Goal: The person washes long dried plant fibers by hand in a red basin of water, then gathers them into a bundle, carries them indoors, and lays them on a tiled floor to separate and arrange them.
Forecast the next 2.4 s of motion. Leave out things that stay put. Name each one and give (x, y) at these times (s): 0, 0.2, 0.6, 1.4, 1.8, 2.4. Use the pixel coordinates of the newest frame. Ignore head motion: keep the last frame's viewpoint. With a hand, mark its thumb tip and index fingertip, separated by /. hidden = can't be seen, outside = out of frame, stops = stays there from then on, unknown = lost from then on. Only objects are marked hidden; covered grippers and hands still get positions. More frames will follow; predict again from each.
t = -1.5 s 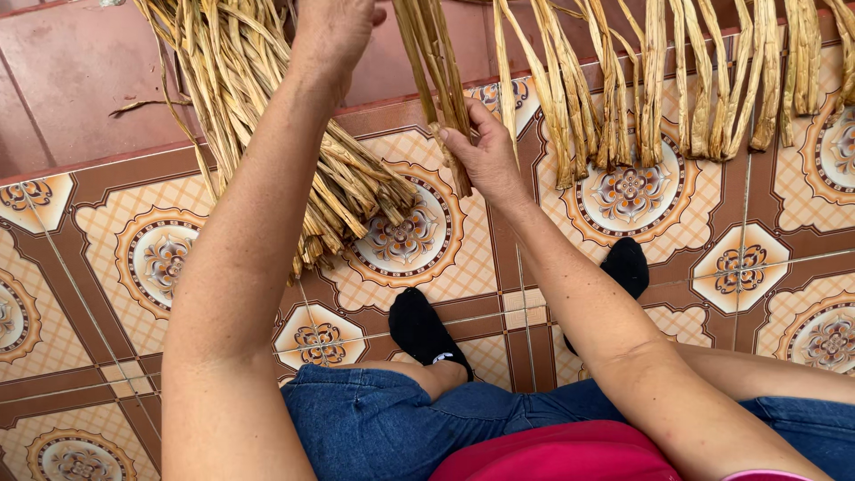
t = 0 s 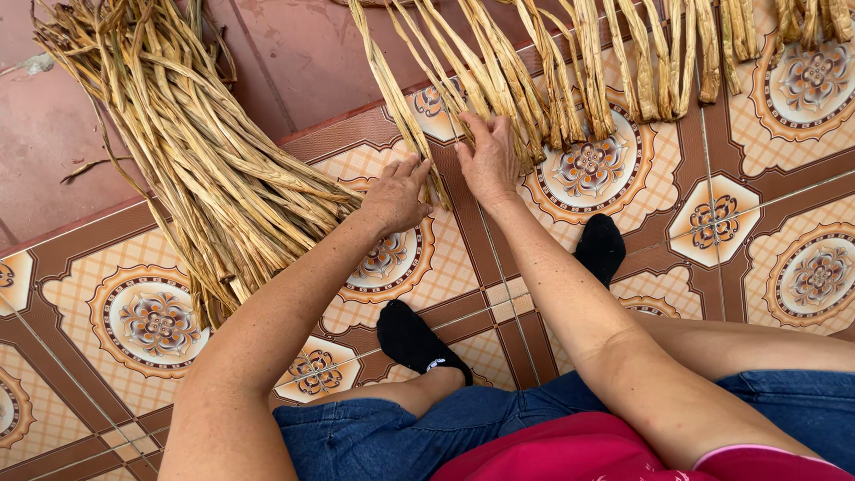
small bunch of dried plant fibers: (397, 104) (396, 103) (383, 87) stops
left hand: (429, 210)/(425, 160) (425, 209)/(423, 161) (337, 154)/(335, 140) outside (114, 186)/(78, 174) (162, 133)/(167, 149)
right hand: (460, 149)/(468, 117) (464, 147)/(471, 115) (407, 144)/(402, 129) unknown

